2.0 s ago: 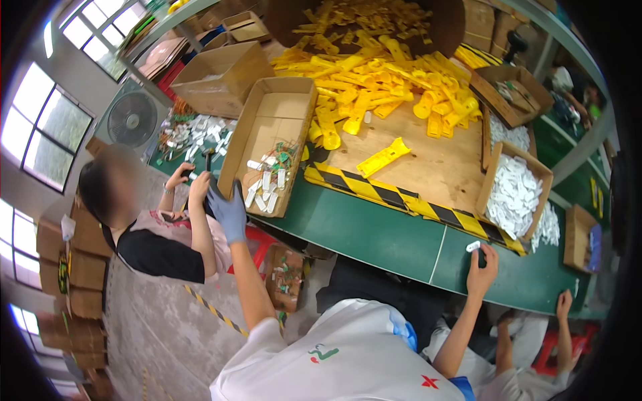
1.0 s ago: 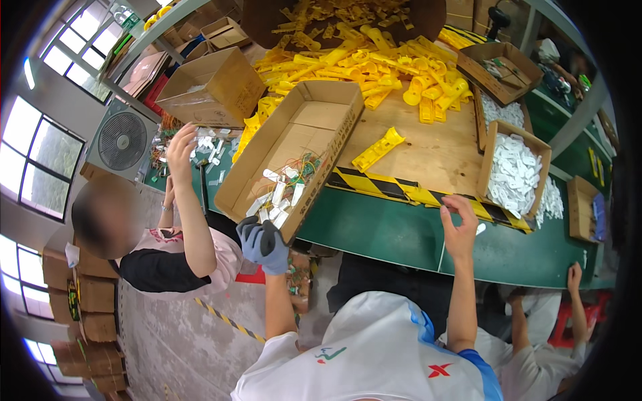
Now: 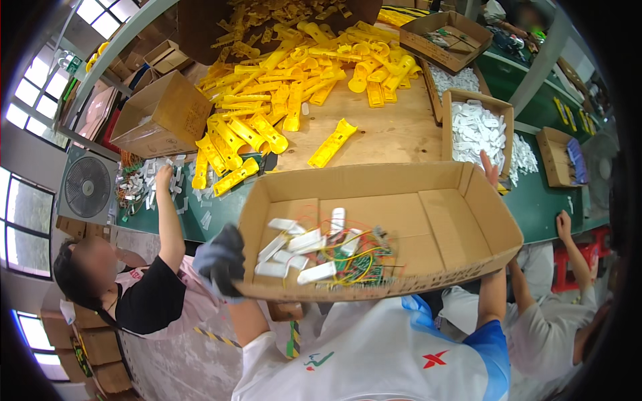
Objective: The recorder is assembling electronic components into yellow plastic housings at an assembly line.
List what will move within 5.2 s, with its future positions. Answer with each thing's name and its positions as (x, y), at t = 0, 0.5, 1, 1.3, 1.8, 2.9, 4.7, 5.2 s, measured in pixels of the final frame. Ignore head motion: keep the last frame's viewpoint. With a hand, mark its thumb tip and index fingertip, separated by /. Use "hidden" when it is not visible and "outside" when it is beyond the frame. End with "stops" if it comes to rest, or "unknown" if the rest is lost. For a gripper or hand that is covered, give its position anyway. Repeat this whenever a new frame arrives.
shallow cardboard box: (376, 229) (370, 168) (246, 137) (187, 166) (220, 163) stops
yellow plastic housing: (332, 143) (332, 143) (332, 143) (332, 143) (332, 143) (332, 143) (309, 146) (356, 212)
wired circuit board with white module: hidden hidden hidden hidden hidden (428, 160) (405, 214) (418, 195)
bunch of wired circuit boards: (323, 251) (341, 208) (354, 174) stops
left hand: (231, 248)/(234, 260) (242, 141)/(249, 130) (161, 283)/(155, 260) (204, 238)/(205, 246) (254, 222)/(244, 216) (385, 188)/(386, 178) (334, 147)/(317, 134) (375, 215)/(358, 192)
right hand: (459, 175)/(477, 144) (460, 195)/(465, 170) (500, 156)/(491, 138) (464, 198)/(467, 191) (420, 197)/(422, 187) (441, 152)/(444, 147) (414, 224)/(413, 211) (419, 203)/(422, 190)

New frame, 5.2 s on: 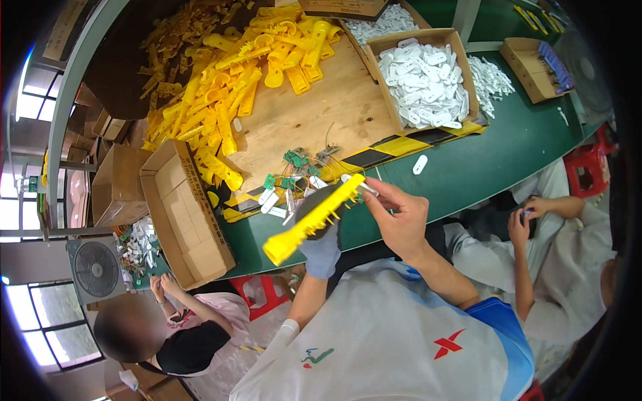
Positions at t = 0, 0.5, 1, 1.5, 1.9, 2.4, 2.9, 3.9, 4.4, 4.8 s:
yellow plastic housing: (313, 220) (324, 215) (283, 207) (297, 192) (340, 214) (346, 209) (353, 207) (354, 217) (356, 215) (368, 219)
wired circuit board with white module: (365, 186) (355, 193) (350, 204) (372, 215) (348, 208) (352, 211) (360, 205) (350, 206) (350, 204) (362, 208)
left hand: (334, 217)/(304, 203) (342, 211)/(339, 193) (309, 205)/(284, 197) (318, 210)/(291, 191) (346, 220)/(335, 204) (346, 223)/(338, 204) (356, 219)/(344, 198) (345, 215)/(353, 209) (345, 214)/(351, 210) (353, 218)/(360, 213)
right hand: (369, 196)/(369, 179) (368, 201)/(367, 183) (387, 208)/(394, 209) (372, 212)/(363, 202) (346, 208)/(351, 217) (362, 213)/(359, 209) (370, 206)/(367, 203) (357, 205)/(360, 203) (358, 208)/(362, 210) (371, 211)/(377, 215)

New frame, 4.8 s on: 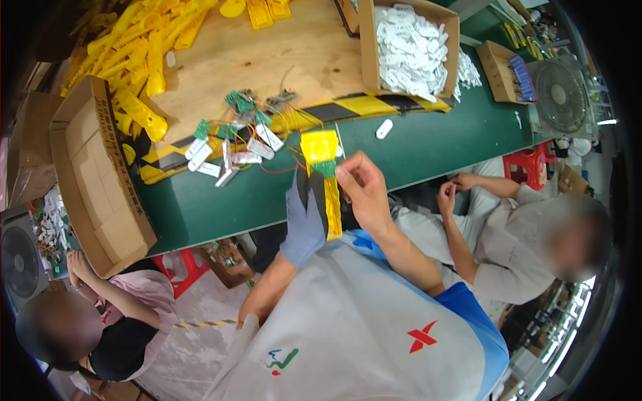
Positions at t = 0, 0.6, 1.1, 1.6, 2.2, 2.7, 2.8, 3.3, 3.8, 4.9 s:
yellow plastic housing: (326, 180) (318, 180) (322, 170) (323, 164) (316, 169) (318, 168) (320, 170) (318, 170) (413, 149) (525, 174)
wired circuit board with white module: (325, 167) (317, 165) (322, 158) (326, 159) (323, 158) (324, 159) (326, 161) (325, 159) (413, 149) hidden
small white plastic cover: (384, 128) (384, 128) (376, 135) (337, 157) (334, 157) (333, 159) (334, 160) (331, 159) hidden hidden
left hand: (314, 178)/(318, 173) (319, 164)/(322, 164) (323, 161)/(310, 140) (323, 164)/(320, 149) (325, 165)/(319, 151) (323, 167)/(319, 154) (326, 169)/(322, 157) (322, 168)/(321, 154) (346, 150)/(342, 129) outside
right hand: (337, 171)/(342, 177) (357, 149)/(356, 147) (379, 143)/(378, 135) (340, 166)/(335, 157) (337, 169)/(332, 149) (335, 172)/(330, 154) (337, 172)/(331, 156) (333, 174)/(328, 156) (413, 172)/(423, 141) (416, 152)/(418, 145)

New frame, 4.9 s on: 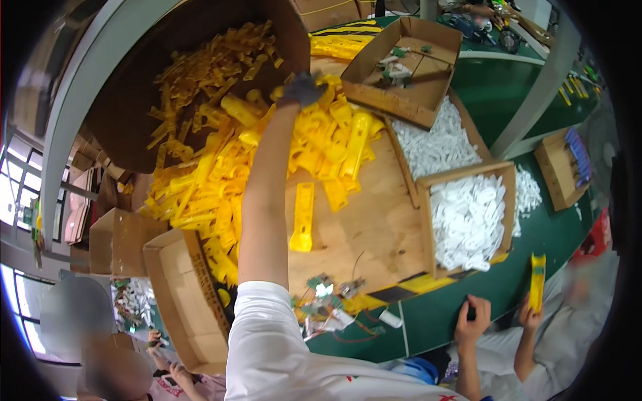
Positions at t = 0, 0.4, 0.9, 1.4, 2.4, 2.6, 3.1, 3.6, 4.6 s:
wired circuit board with white module: (387, 321) (387, 321) (387, 321) (387, 321) (387, 321) (387, 321) (387, 321) (387, 321) (408, 330)
bunch of yellow plastic housings: (319, 115) (382, 184) (247, 158) (275, 206) (291, 123) (285, 109) (281, 104) (278, 100) (382, 257)
left hand: (336, 87)/(325, 78) (374, 160)/(376, 150) (231, 154)/(220, 155) (262, 197)/(253, 199) (292, 154)/(284, 140) (299, 124)/(278, 111) (297, 116)/(278, 115) (278, 129)/(262, 97) (338, 341)/(353, 336)
right hand: (472, 306)/(473, 301) (472, 307)/(474, 302) (472, 305)/(473, 301) (473, 303)/(474, 298) (468, 305)/(470, 302) (470, 304)/(472, 302) (467, 310)/(468, 309) (470, 304)/(472, 302) (412, 332)/(416, 322)

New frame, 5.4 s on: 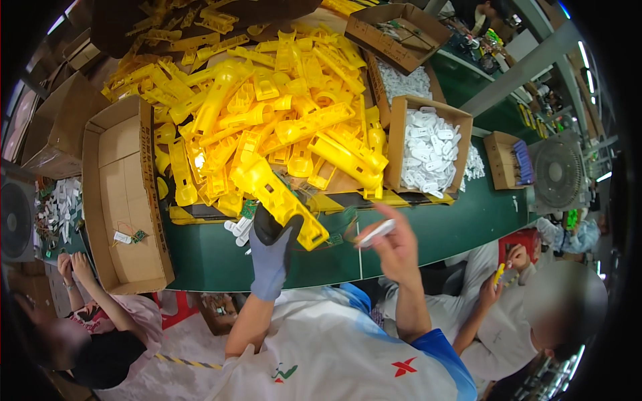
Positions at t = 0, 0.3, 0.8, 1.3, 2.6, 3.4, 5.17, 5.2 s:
yellow plastic housing: (280, 200) (296, 189) (292, 210) (273, 210) (281, 198) (326, 217) (336, 227) (337, 226)
wired circuit board with white module: (373, 235) (338, 224) (333, 220) (320, 203) (340, 220) (328, 209) (338, 217) (338, 217)
left hand: (295, 223)/(278, 201) (313, 213)/(291, 199) (298, 217)/(277, 194) (292, 209)/(285, 197) (290, 218)/(267, 194) (323, 224)/(323, 207) (333, 228)/(330, 215) (334, 228)/(331, 217)
right hand: (377, 230)/(382, 202) (339, 236)/(336, 215) (338, 229)/(343, 207) (331, 219)/(336, 196) (348, 219)/(347, 210) (338, 211)/(337, 203) (349, 220)/(350, 212) (349, 220)/(350, 213)

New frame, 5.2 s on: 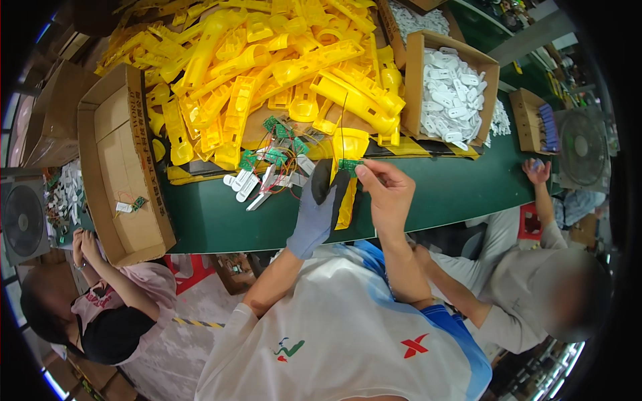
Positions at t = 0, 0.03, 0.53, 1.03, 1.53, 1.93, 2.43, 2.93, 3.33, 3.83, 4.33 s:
yellow plastic housing: (347, 177) (348, 177) (348, 182) (348, 190) (357, 188) (360, 190) (369, 173) (377, 175) (372, 174) (371, 177) (367, 177)
wired circuit board with white module: (349, 166) (350, 167) (348, 170) (348, 178) (357, 175) (360, 178) (371, 181) stops
small white plastic cover: hidden hidden hidden hidden (453, 144) (450, 169) (387, 185) (386, 191) (382, 187) stops
left hand: (343, 179)/(340, 165) (344, 179)/(341, 166) (339, 180)/(341, 171) (341, 178)/(341, 165) (355, 184)/(351, 166) (356, 185)/(353, 171) (366, 192)/(363, 170) (371, 196)/(369, 174) (370, 196)/(365, 174) stops
right hand: (360, 170)/(362, 161) (361, 170)/(362, 162) (361, 173)/(364, 174) (396, 167)/(395, 168) (452, 149)/(453, 138) (434, 156)/(432, 148) (380, 190)/(381, 206) (380, 204)/(378, 172) (372, 205)/(369, 186) (374, 206)/(373, 178) (375, 199)/(376, 172)

